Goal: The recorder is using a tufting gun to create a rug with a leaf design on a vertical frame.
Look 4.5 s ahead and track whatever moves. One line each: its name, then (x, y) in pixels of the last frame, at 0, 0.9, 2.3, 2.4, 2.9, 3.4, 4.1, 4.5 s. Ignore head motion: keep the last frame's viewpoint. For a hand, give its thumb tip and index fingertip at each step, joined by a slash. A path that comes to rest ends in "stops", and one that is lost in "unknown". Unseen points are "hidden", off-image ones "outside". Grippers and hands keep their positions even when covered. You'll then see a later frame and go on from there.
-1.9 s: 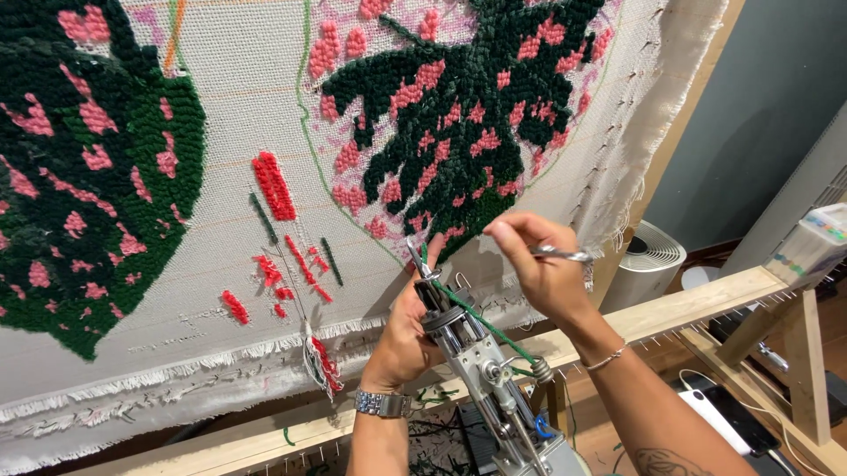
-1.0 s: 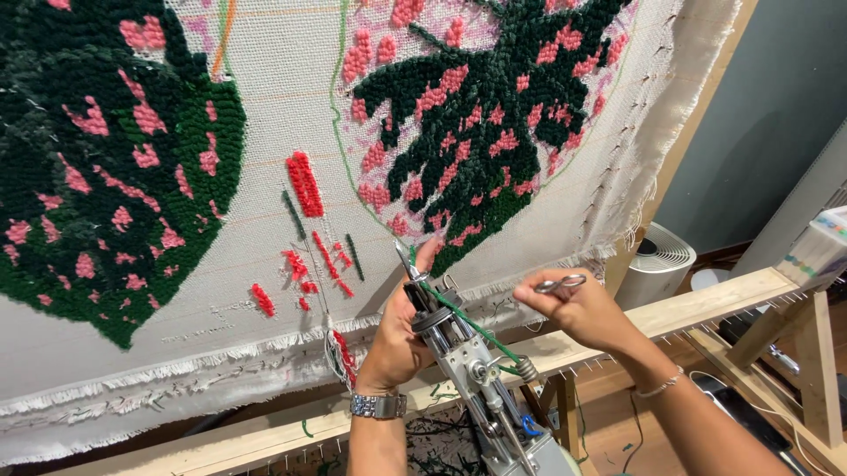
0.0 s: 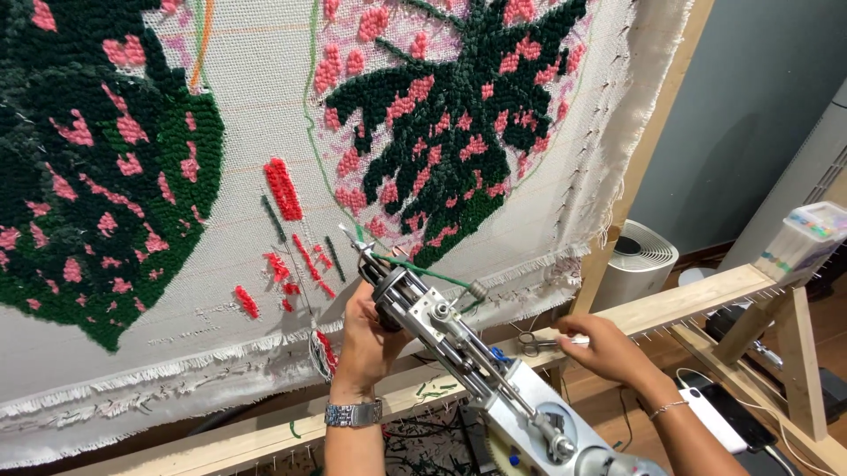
silver and blue tufting gun: (500, 390) (505, 381) (504, 385) (503, 385) (501, 386) (494, 386) (462, 384) (522, 362)
left hand: (386, 290)/(405, 271) (414, 311)/(389, 254) (353, 294)/(376, 247) (339, 294)/(376, 247) (335, 292)/(374, 246) (336, 293)/(370, 247) (322, 294)/(339, 250) (409, 306)/(391, 292)
right hand: (556, 340)/(553, 326) (474, 234)/(481, 233) (468, 241)/(474, 239) (464, 238)/(471, 235) (484, 250)/(489, 248) (489, 250)/(491, 249) (424, 313)/(431, 263) (521, 366)/(491, 344)

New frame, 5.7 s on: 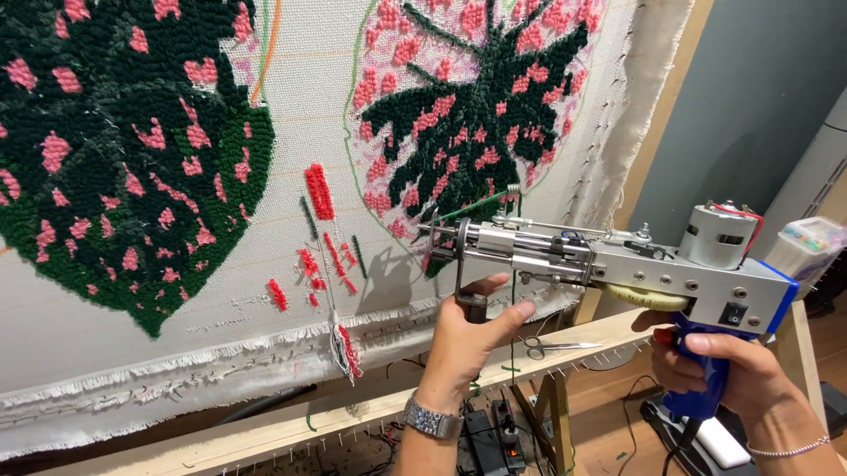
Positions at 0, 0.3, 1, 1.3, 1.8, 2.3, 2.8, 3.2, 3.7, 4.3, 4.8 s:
silver and blue tufting gun: (629, 271) (636, 283) (638, 285) (630, 293) (655, 314) (641, 326) (631, 325) (627, 326) (637, 312) (634, 324) (612, 318)
left hand: (526, 310)/(508, 280) (531, 325)/(511, 280) (542, 322)/(540, 329) (535, 328)/(541, 323) (542, 326)/(542, 321) (524, 319)/(517, 322) (516, 323)/(504, 321) (514, 324)/(501, 323) (521, 312)/(512, 313) (513, 317)/(509, 320) (484, 310)/(488, 317)
right hand: (695, 340)/(649, 333) (705, 351)/(664, 344) (709, 358)/(673, 341) (701, 370)/(669, 354) (735, 413)/(699, 385) (723, 440)/(701, 412) (708, 436)/(693, 404) (702, 440)/(691, 406) (719, 435)/(700, 410) (710, 440)/(692, 409) (680, 428)/(659, 398)

